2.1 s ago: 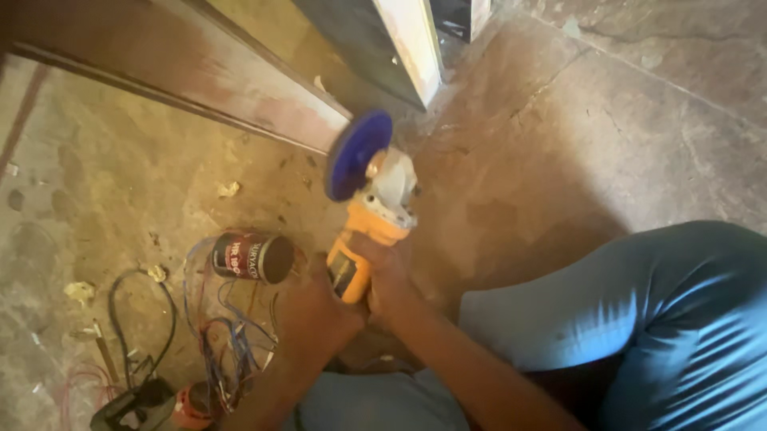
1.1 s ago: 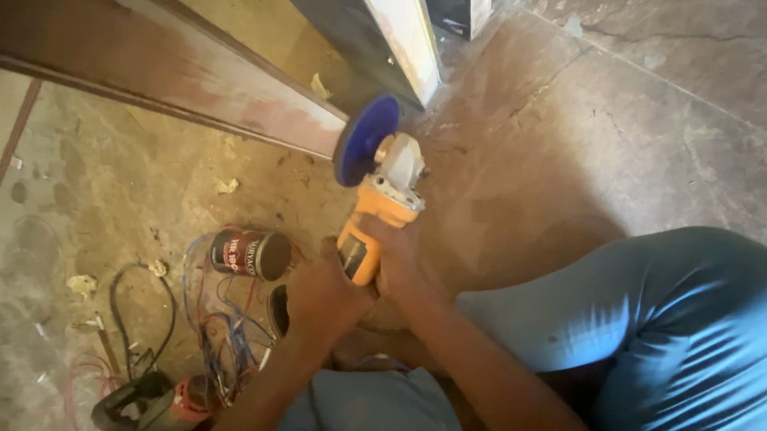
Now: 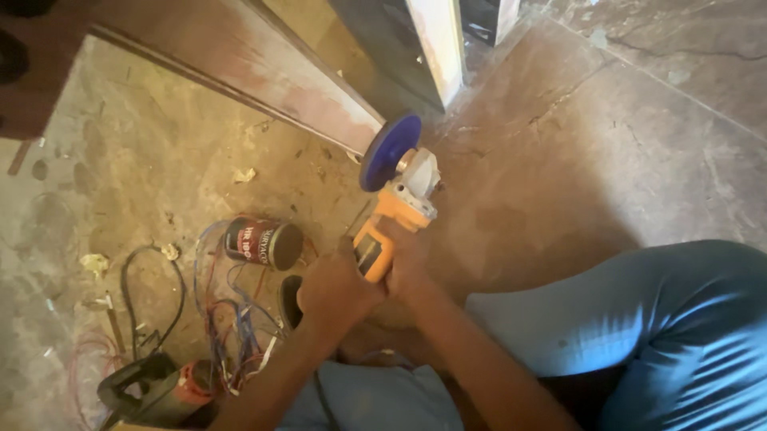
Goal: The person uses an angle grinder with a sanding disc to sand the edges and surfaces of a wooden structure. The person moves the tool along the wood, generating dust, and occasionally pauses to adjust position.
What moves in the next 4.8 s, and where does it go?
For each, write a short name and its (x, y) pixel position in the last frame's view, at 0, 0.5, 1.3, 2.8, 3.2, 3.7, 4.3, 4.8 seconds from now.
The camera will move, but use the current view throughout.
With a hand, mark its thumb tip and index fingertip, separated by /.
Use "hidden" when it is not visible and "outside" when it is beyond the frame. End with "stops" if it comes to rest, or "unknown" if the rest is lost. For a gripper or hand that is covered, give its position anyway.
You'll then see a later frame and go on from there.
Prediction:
orange angle grinder with blue sanding disc: (398, 204) (390, 209) (386, 199) (509, 168) (500, 165) (487, 147) (440, 149) (413, 181)
left hand: (391, 268)/(352, 248) (382, 278)/(348, 256) (372, 278)/(338, 259) (520, 222)/(481, 180) (509, 217)/(470, 178) (496, 228)/(440, 164) (427, 251)/(395, 218) (449, 305)/(343, 264)
right hand: (380, 217)/(385, 203) (368, 228)/(370, 213) (363, 219)/(367, 201) (477, 194)/(479, 149) (495, 170)/(497, 126) (476, 173)/(474, 125) (432, 197)/(425, 123) (373, 286)/(381, 199)

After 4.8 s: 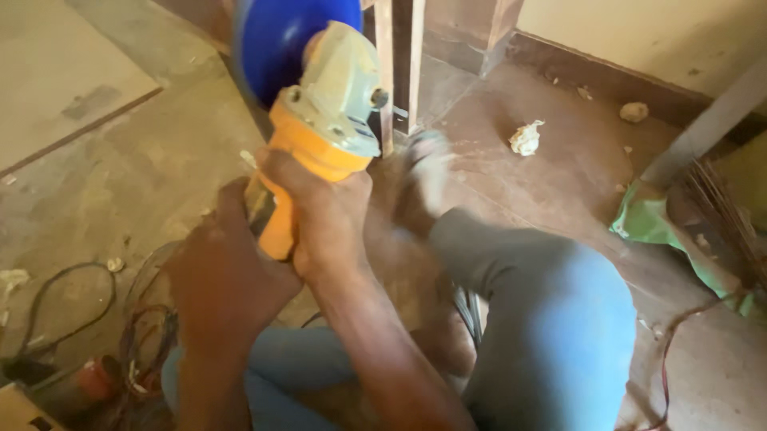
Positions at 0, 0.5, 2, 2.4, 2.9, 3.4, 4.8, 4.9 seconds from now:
orange angle grinder with blue sanding disc: (314, 126) (309, 148) (275, 197) (276, 194) (274, 193) (269, 193) (262, 211) (264, 209)
left hand: (311, 240)/(248, 185) (284, 243)/(263, 180) (245, 241)/(220, 219) (242, 241)/(216, 218) (241, 242)/(214, 218) (239, 241)/(210, 213) (234, 259)/(211, 228) (234, 256)/(211, 227)
right hand: (274, 163)/(295, 127) (286, 162)/(297, 148) (256, 206)/(264, 205) (254, 201)/(262, 202) (252, 198)/(254, 199) (245, 197)/(253, 197) (237, 215)/(246, 216) (239, 212)/(250, 212)

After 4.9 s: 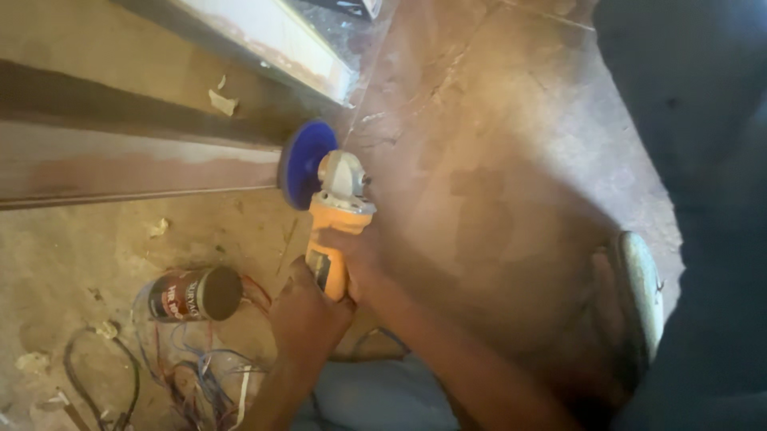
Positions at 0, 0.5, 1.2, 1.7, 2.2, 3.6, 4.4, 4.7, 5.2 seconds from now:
orange angle grinder with blue sanding disc: (336, 210) (336, 201) (323, 242) (332, 228) (329, 208) (293, 250) (321, 219) (322, 216) (328, 196)
left hand: (352, 280)/(310, 267) (348, 272)/(306, 260) (334, 317)/(290, 291) (340, 301)/(297, 273) (345, 280)/(301, 270) (320, 321)/(269, 300) (333, 291)/(290, 277) (334, 287)/(292, 274) (338, 274)/(298, 262)
right hand: (319, 235)/(324, 218) (322, 222)/(322, 212) (312, 275)/(309, 269) (320, 253)/(317, 247) (316, 232)/(317, 215) (289, 285)/(287, 273) (305, 245)/(305, 234) (307, 243)/(307, 232) (312, 226)/(311, 219)

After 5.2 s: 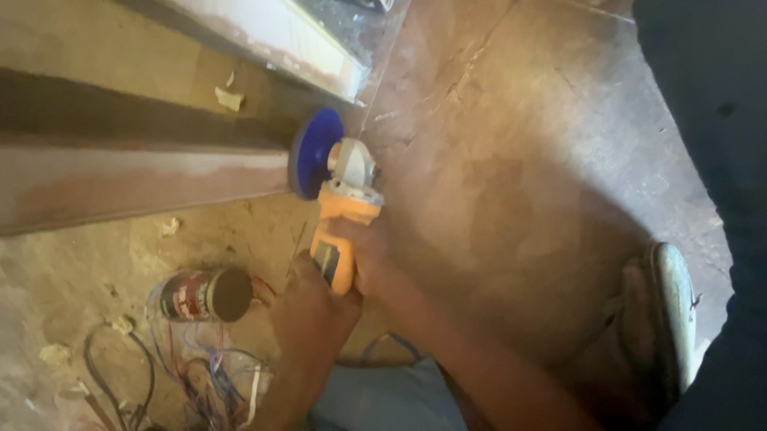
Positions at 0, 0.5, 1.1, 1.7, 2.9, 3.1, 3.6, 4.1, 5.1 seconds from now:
orange angle grinder with blue sanding disc: (344, 201) (343, 200) (331, 231) (331, 219) (420, 215) (429, 210) (412, 213) (360, 219) (353, 215)
left hand: (354, 281)/(315, 268) (355, 275)/(313, 269) (341, 299)/(303, 286) (345, 299)/(302, 282) (403, 304)/(359, 255) (409, 286)/(378, 242) (402, 295)/(363, 250) (365, 296)/(322, 261) (356, 295)/(328, 269)
right hand: (329, 232)/(328, 224) (328, 223)/(328, 215) (312, 253)/(310, 242) (314, 246)/(313, 236) (402, 244)/(405, 226) (409, 235)/(402, 216) (396, 242)/(388, 221) (354, 240)/(352, 226) (350, 232)/(354, 217)

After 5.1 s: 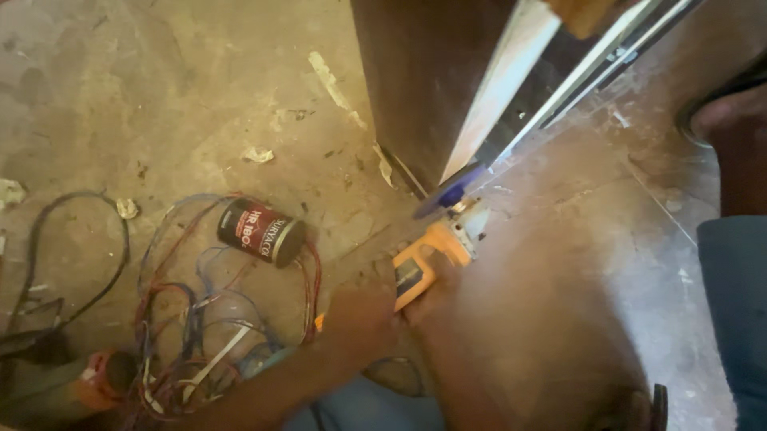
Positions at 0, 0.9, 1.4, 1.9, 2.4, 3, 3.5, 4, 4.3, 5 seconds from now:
orange angle grinder with blue sanding disc: (436, 242) (447, 245) (446, 244) (479, 247) (454, 246) (445, 236) (441, 239) (450, 234) (442, 239) (461, 223)
left hand: (394, 302)/(384, 267) (409, 308)/(395, 275) (408, 308)/(398, 267) (431, 308)/(428, 264) (412, 307)/(408, 267) (404, 301)/(401, 279) stops
right hand: (429, 253)/(428, 243) (444, 249)/(443, 237) (442, 248)/(439, 234) (473, 260)/(470, 241) (451, 253)/(449, 236) (442, 243)/(444, 226) (444, 244)/(443, 229) (444, 242)/(443, 224) (439, 241)/(442, 227) (449, 236)/(448, 220)

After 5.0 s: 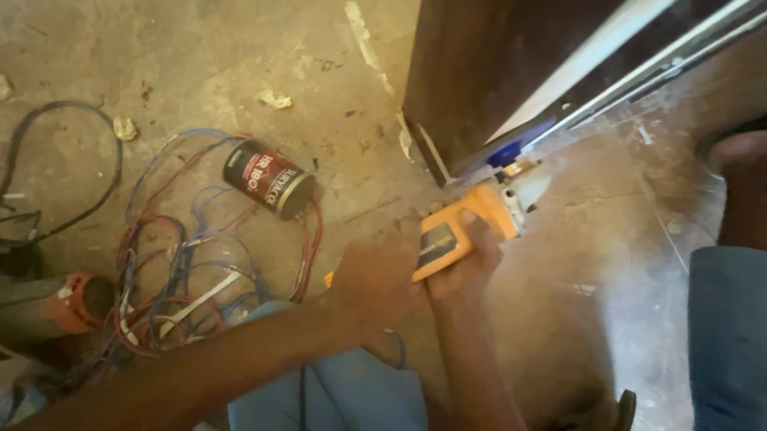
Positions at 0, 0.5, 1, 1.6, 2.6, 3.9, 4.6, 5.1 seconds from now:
orange angle grinder with blue sanding disc: (479, 211) (467, 210) (458, 205) (456, 210) (432, 227) (473, 230) (440, 228) (442, 227)
left hand: (405, 282)/(403, 260) (407, 280)/(397, 234) (409, 271)/(397, 214) (417, 269)/(397, 220) (397, 293)/(388, 223) (415, 267)/(419, 223) (391, 285)/(397, 233) (393, 278)/(400, 238)
right hand: (467, 220)/(465, 205) (456, 221)/(451, 211) (453, 219)/(449, 208) (450, 215)/(443, 202) (427, 233)/(432, 218) (446, 237)/(437, 221) stops

